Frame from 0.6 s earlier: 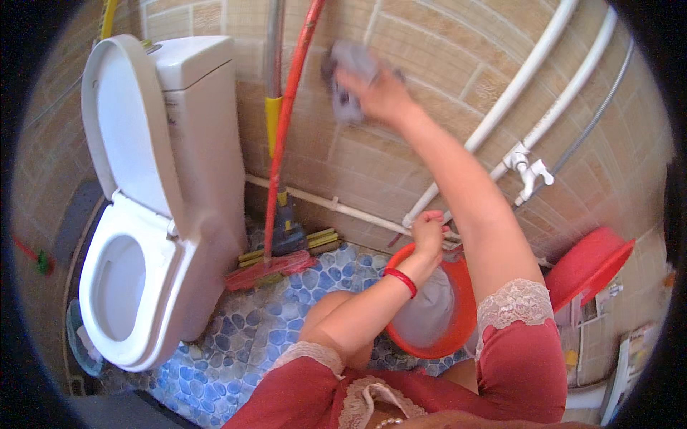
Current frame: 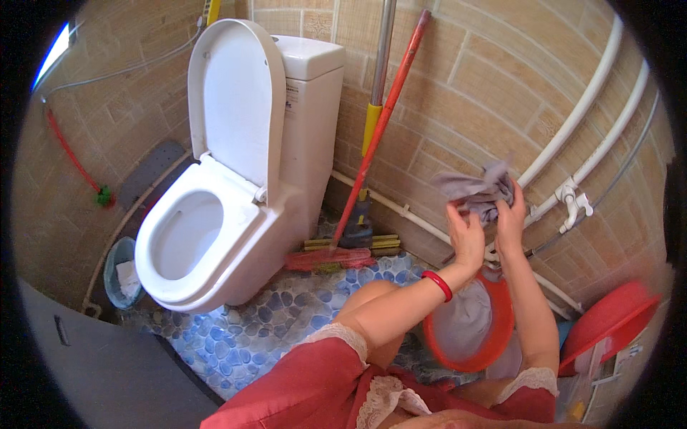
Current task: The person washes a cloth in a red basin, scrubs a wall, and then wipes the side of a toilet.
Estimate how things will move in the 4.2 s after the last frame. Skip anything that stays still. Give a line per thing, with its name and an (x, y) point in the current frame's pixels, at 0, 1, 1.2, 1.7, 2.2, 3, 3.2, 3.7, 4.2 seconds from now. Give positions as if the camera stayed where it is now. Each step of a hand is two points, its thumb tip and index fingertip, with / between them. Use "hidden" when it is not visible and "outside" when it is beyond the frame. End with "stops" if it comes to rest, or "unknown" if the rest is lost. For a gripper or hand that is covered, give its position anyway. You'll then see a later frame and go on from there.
gray cloth: (480, 191) (308, 142) (319, 132) (328, 36) (325, 43) (339, 88) (343, 103) (300, 185) (277, 225)
left hand: (470, 212)/(460, 200) (320, 153)/(296, 134) (324, 138)/(298, 111) (333, 44)/(309, 35) (333, 46)/(306, 45) (337, 50)/(319, 44) (348, 103)/(342, 81) (296, 191)/(289, 172) (273, 234)/(273, 218)
right hand: (493, 195)/(496, 177) (455, 289)/(451, 281) (459, 282)/(453, 278) (464, 295)/(461, 291) (468, 297)/(463, 294) (456, 291)/(452, 288) (454, 289)/(449, 286) (458, 302)/(456, 298) (457, 297)/(453, 292)

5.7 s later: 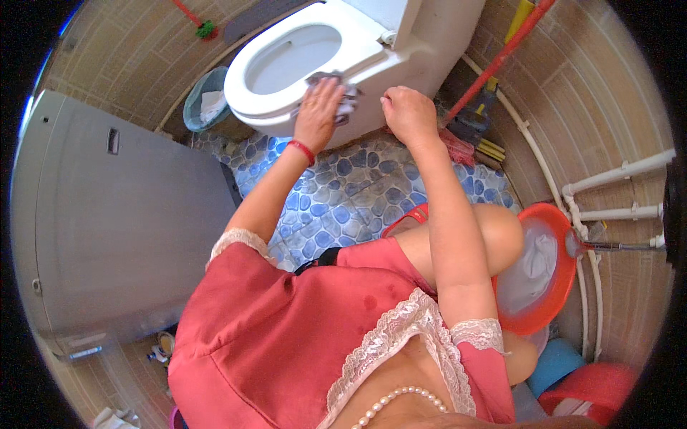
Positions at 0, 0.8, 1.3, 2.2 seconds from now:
gray cloth: (335, 97) (331, 105) (431, 54) (580, 191)
left hand: (331, 110)/(342, 86) (329, 112)/(342, 93) (429, 60)/(438, 51) (566, 189)/(580, 174)
right hand: (387, 99)/(395, 102) (420, 103)/(425, 108) (487, 83)/(483, 85) outside/(523, 415)

